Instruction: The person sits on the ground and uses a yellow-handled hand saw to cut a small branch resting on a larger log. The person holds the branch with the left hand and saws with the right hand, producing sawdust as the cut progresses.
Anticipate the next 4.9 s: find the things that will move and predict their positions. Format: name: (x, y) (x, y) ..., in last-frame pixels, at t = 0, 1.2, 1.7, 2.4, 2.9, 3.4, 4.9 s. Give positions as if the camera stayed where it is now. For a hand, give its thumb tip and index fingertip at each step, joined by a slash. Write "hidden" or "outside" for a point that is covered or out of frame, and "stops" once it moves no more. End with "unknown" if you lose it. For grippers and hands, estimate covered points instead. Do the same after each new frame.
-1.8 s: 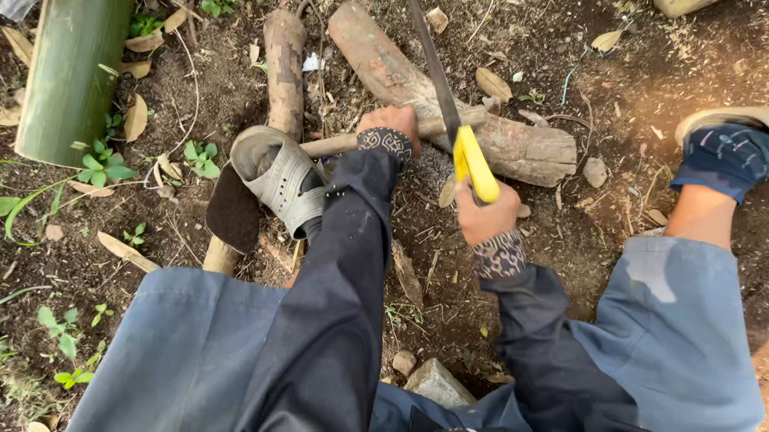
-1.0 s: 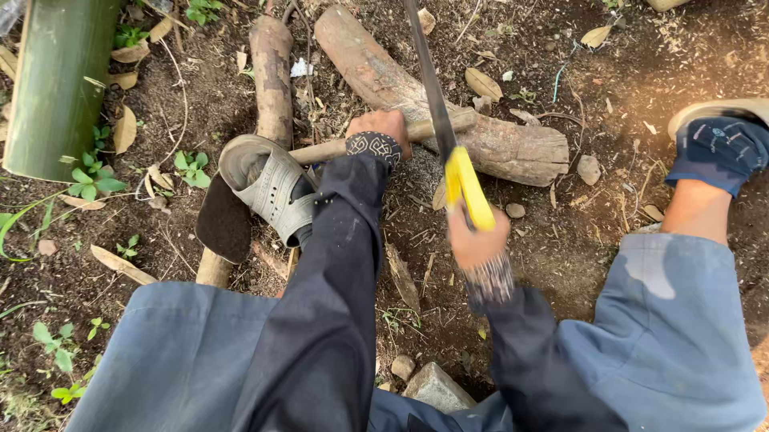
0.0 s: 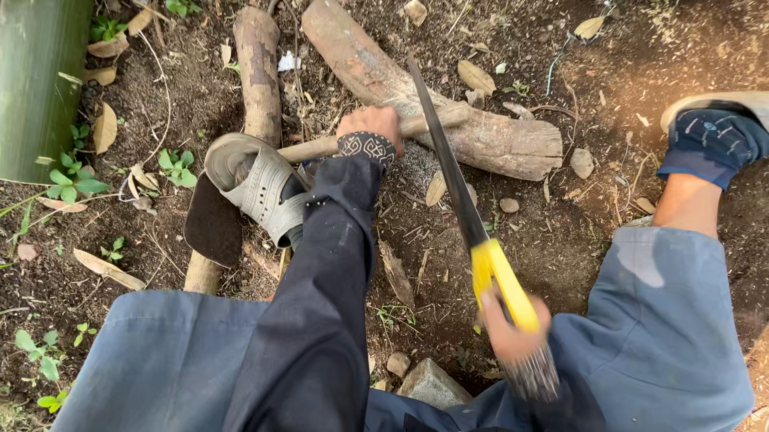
yellow-handled hand saw: (470, 223) (468, 241) (436, 138) (440, 155) (432, 100) (457, 200) (437, 114)
right hand: (488, 295)/(489, 290) (478, 319)/(478, 313) (445, 211)/(450, 211) (449, 225)/(457, 220) (447, 173)/(450, 172) (469, 260)/(471, 258) (453, 185)/(459, 184)

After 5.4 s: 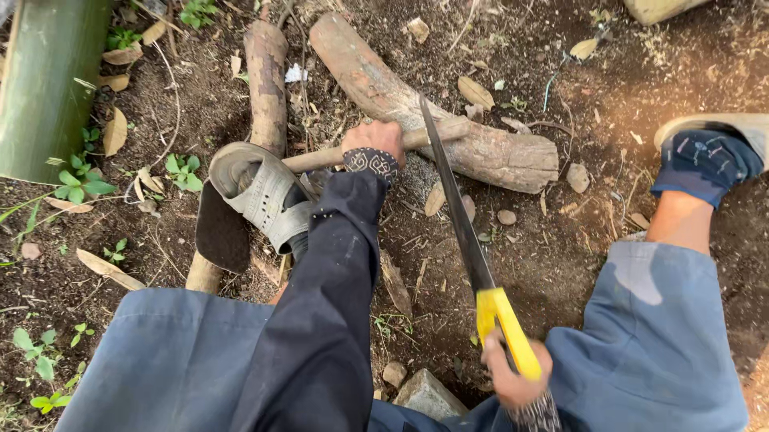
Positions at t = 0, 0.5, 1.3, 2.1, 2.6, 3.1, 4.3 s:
yellow-handled hand saw: (473, 258) (458, 197) (469, 252) (468, 231) (476, 243) (448, 143) (456, 132)
left hand: (395, 155)/(388, 147) (399, 155)/(388, 144) (400, 154)/(392, 141) (402, 150)/(392, 138) (400, 153)/(392, 137) (401, 158)/(392, 139) (408, 139)/(394, 145)
right hand: (487, 339)/(487, 334) (469, 269)/(471, 266) (477, 325)/(477, 317) (477, 304)/(477, 306) (491, 324)/(493, 316) (459, 217)/(462, 212) (467, 205)/(469, 208)

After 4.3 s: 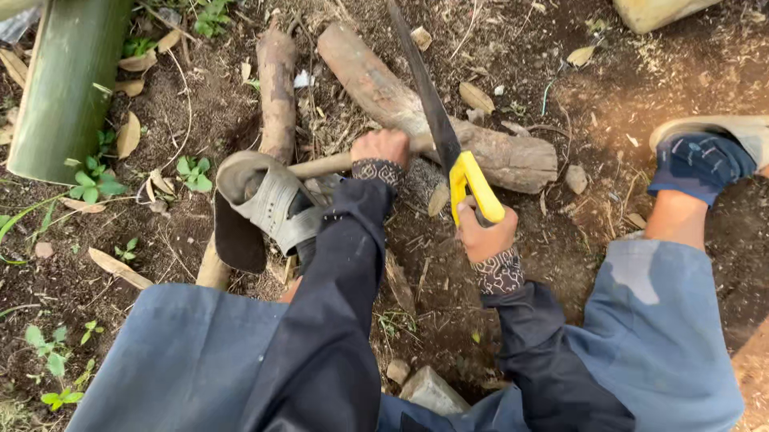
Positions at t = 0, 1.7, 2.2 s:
yellow-handled hand saw: (447, 140) (410, 160) (408, 172)
left hand: (402, 147)/(389, 153) (372, 147)/(367, 127) (370, 175)/(365, 162)
right hand: (459, 209)/(461, 212) (426, 213)/(430, 216) (415, 214)/(421, 213)

